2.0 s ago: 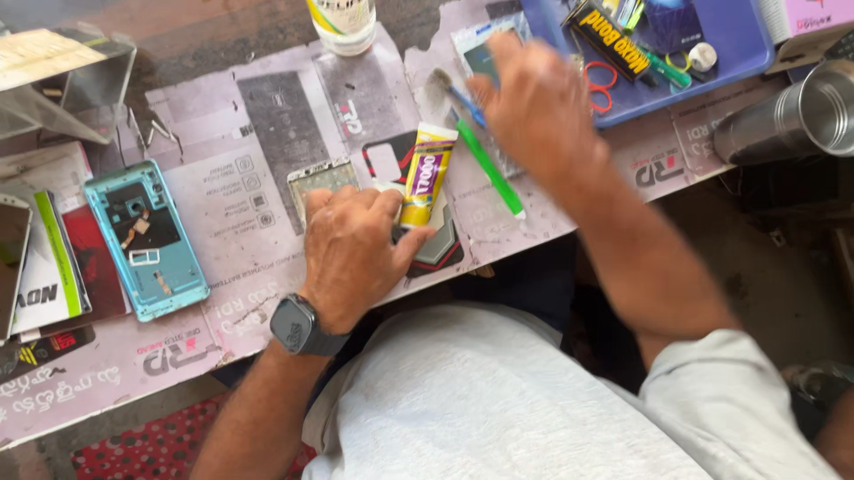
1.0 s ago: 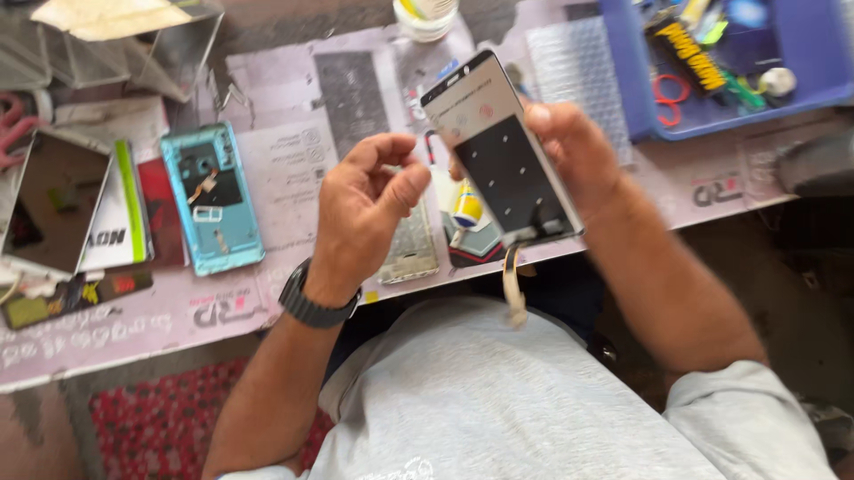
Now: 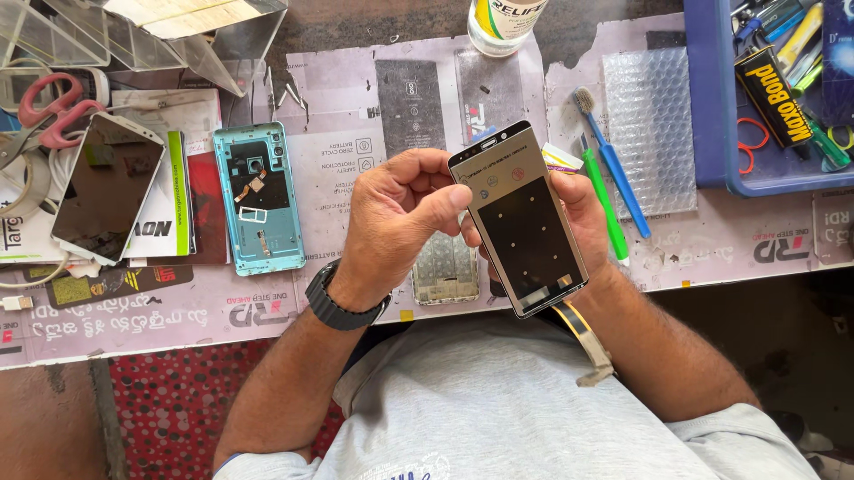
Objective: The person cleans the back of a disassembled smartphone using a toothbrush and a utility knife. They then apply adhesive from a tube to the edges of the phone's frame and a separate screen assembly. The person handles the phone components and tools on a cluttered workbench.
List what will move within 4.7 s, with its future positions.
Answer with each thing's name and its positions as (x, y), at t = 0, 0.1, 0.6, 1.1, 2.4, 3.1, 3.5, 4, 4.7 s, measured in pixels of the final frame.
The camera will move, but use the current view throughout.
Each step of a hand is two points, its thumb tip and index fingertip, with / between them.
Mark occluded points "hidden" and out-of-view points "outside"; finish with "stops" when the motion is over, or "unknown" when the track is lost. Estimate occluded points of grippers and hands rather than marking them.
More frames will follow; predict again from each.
phone screen assembly with flex cable: (518, 220) (516, 218) (497, 218) (374, 207) (370, 259) (378, 258) (397, 252) (417, 259) (472, 249)
yellow T7000 glue tube: (560, 160) (560, 160) (560, 160) (560, 160) (515, 189) (517, 196) (520, 197) (522, 201) (559, 188)
small white glue cap: (506, 255) (506, 255) (506, 255) (506, 255) (483, 159) (492, 151) (495, 147) (492, 150) (525, 134)
left hand: (460, 192)/(467, 172) (466, 195)/(471, 174) (444, 190)/(451, 179) (312, 195)/(315, 179) (329, 236)/(335, 220) (335, 233)/(342, 219) (356, 224)/(364, 213) (381, 228)/(391, 219) (442, 209)/(451, 202)
right hand: (560, 167)/(474, 179) (558, 167)/(474, 181) (564, 167)/(483, 183) (554, 221)/(535, 193) (527, 197)/(521, 166) (523, 200)/(524, 167) (519, 197)/(528, 177) (507, 221)/(525, 184) (547, 198)/(563, 162)

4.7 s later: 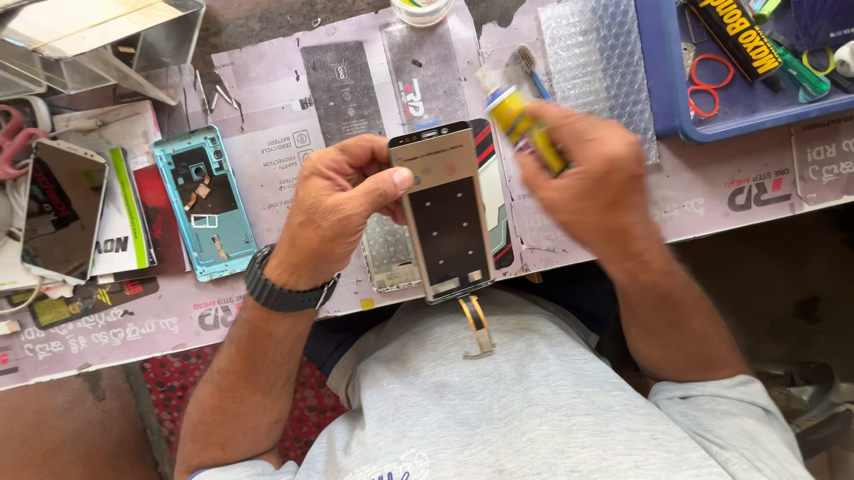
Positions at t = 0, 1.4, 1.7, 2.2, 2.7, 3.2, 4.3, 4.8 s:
phone screen assembly with flex cable: (443, 213) (543, 138) (544, 138) (532, 126) (507, 102) (509, 110) (517, 118) (520, 117)
yellow T7000 glue tube: (528, 133) (675, 149) (678, 157) (673, 154) (624, 171) (654, 172) (579, 133) (579, 130)
small white glue cap: (487, 80) hidden hidden hidden (623, 77) (709, 81) (576, 77) (578, 77)
left hand: (406, 175)/(416, 167) (507, 97)/(510, 103) (505, 93)/(507, 98) (484, 81)/(488, 88) (453, 54)/(459, 60) (453, 64)/(463, 68) (475, 67)/(481, 77) (481, 69)/(485, 78)
right hand: (526, 148)/(536, 104) (680, 153)/(707, 107) (684, 158)/(708, 114) (677, 158)/(702, 114) (626, 173)/(651, 133) (654, 188)/(640, 129) (526, 172)/(555, 90) (537, 164)/(570, 86)

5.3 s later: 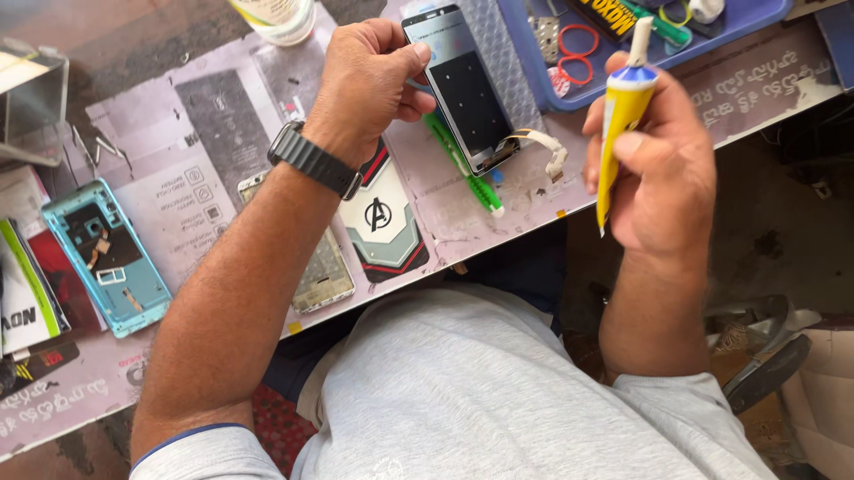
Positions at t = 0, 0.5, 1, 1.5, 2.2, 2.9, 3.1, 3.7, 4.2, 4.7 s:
phone screen assembly with flex cable: (462, 91) (472, 88) (486, 54) stops
yellow T7000 glue tube: (621, 140) (628, 141) (546, 195) (430, 289) (414, 233) (437, 162) (390, 167) (348, 135) (307, 152) (296, 136)
silver phone frame: (318, 264) (318, 264) (318, 264) (318, 264) (318, 264) (318, 264) (318, 264) (242, 254) (88, 240) (105, 167)
small white glue cap: (640, 40) (655, 35) (541, 77) (372, 265) hidden hidden hidden hidden hidden hidden
left hand: (425, 48)/(425, 60) (440, 47)/(430, 45) (455, 67)/(448, 49) (365, 264)/(363, 257) (344, 212)/(332, 211) (341, 181)/(284, 154) (338, 206)/(225, 171) (298, 187)/(268, 173) (145, 133)/(209, 99) (143, 91)/(228, 66)
right hand: (623, 140)/(619, 75) (638, 148)/(627, 76) (559, 197)/(534, 127) (424, 299)/(396, 263) (416, 262)/(402, 216) (453, 180)/(433, 112) (402, 190)/(384, 131) (390, 187)/(366, 110) (338, 192)/(328, 133) (325, 156)/(322, 113)

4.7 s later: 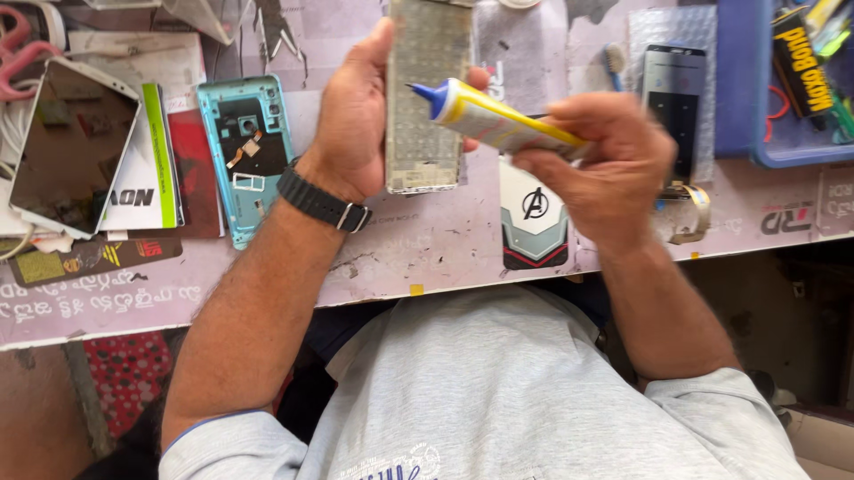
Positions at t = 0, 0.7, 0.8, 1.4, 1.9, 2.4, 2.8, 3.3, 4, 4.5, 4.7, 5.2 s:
phone screen assembly with flex cable: (674, 100) (674, 100) (674, 100) (674, 100) (712, 48) (729, 24) outside (642, 34) (534, 101) stops
yellow T7000 glue tube: (507, 124) (569, 119) (576, 126) (726, 70) (730, 34) (735, 50) outside (559, 137) (535, 152) (526, 178) (537, 176) (586, 185)
silver phone frame: (428, 93) (440, 118) (446, 118) (503, 74) (494, 73) (488, 68) (494, 74) (434, 158) (431, 163) (414, 154) (407, 154) (406, 155)
blue toothbrush: (615, 76) (615, 76) (615, 76) (615, 76) (674, 57) (672, 106) (605, 131) stops
left hand: (378, 18)/(464, 32) (411, 62)/(489, 82) (412, 60)/(488, 80) (454, 1)/(522, 26) outside/(524, 14) (457, 0)/(520, 10) outside/(523, 18) (402, 95)/(483, 112) (403, 112)/(485, 136) (405, 127)/(464, 136) (396, 126)/(451, 135) (388, 128)/(449, 136)
right hand: (524, 153)/(550, 115) (619, 89)/(581, 79) (601, 104)/(569, 95) (679, 103)/(758, 72) (679, 86)/(758, 36) (680, 84)/(760, 47) (687, 40)/(762, 7) (598, 89)/(551, 124) (522, 163)/(513, 147) (546, 165)/(510, 162) (566, 157)/(531, 171) (642, 140)/(587, 166)

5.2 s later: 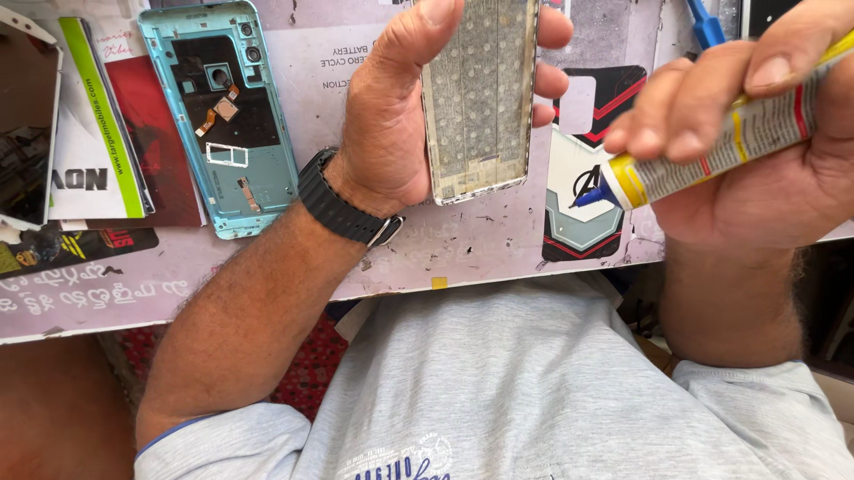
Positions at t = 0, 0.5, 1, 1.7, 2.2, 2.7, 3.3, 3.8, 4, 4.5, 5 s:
phone screen assembly with flex cable: (771, 16) (771, 16) (771, 16) outside outside outside outside stops
yellow T7000 glue tube: (734, 133) (684, 130) (660, 139) outside outside outside outside outside outside outside outside
silver phone frame: (480, 87) (477, 84) (449, 89) (513, 1) outside outside outside outside outside outside outside
left hand: (428, 12)/(521, 29) (454, 49)/(526, 32) (438, 54)/(494, 25) outside outside outside outside outside outside outside outside
right hand: outside/(750, 103) (771, 97)/(654, 116) (616, 146)/(613, 121) outside outside outside outside outside outside outside outside

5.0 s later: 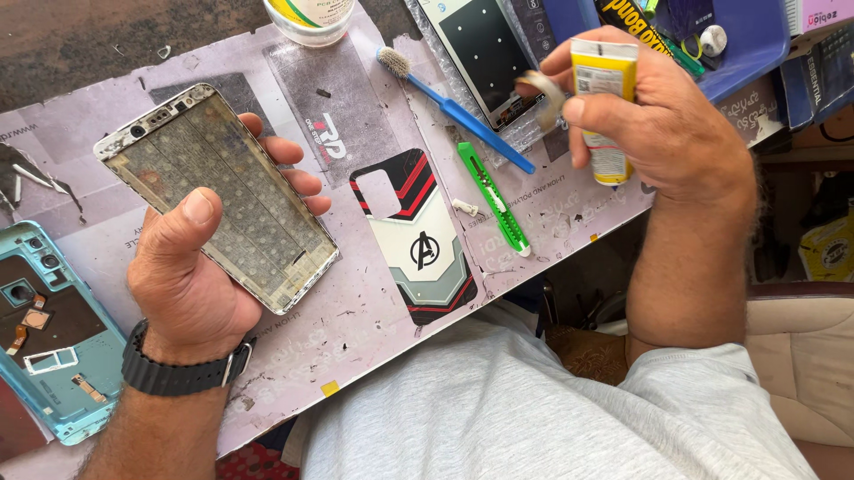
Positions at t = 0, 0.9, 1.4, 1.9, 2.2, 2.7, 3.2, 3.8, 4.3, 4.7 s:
phone screen assembly with flex cable: (480, 47) (496, 88) (474, 52) (473, 49) (470, 51) (471, 46) (473, 83) (481, 68) stops
yellow T7000 glue tube: (606, 109) (568, 123) (553, 81) (555, 78) (549, 76) (553, 72) (558, 102) (555, 88) (434, 244) (462, 243)
silver phone frame: (219, 197) (217, 199) (212, 187) (214, 184) (213, 188) (214, 187) (199, 218) (195, 220) (237, 183) (256, 152)
left hand: (202, 205)/(251, 135) (188, 190)/(244, 133) (181, 187)/(241, 128) (183, 183)/(243, 125) (185, 186)/(242, 126) (188, 184)/(241, 125) (159, 199)/(214, 146) (142, 197)/(213, 146) (198, 160)/(260, 99) (227, 122)/(276, 59)
right hand: (569, 111)/(549, 73) (529, 88)/(502, 73) (522, 75)/(502, 59) (523, 73)/(502, 51) (524, 72)/(500, 42) (529, 69)/(497, 2) (507, 78)/(487, 69) (532, 149)/(545, 127) (466, 240)/(470, 204) (568, 73)/(596, 40)

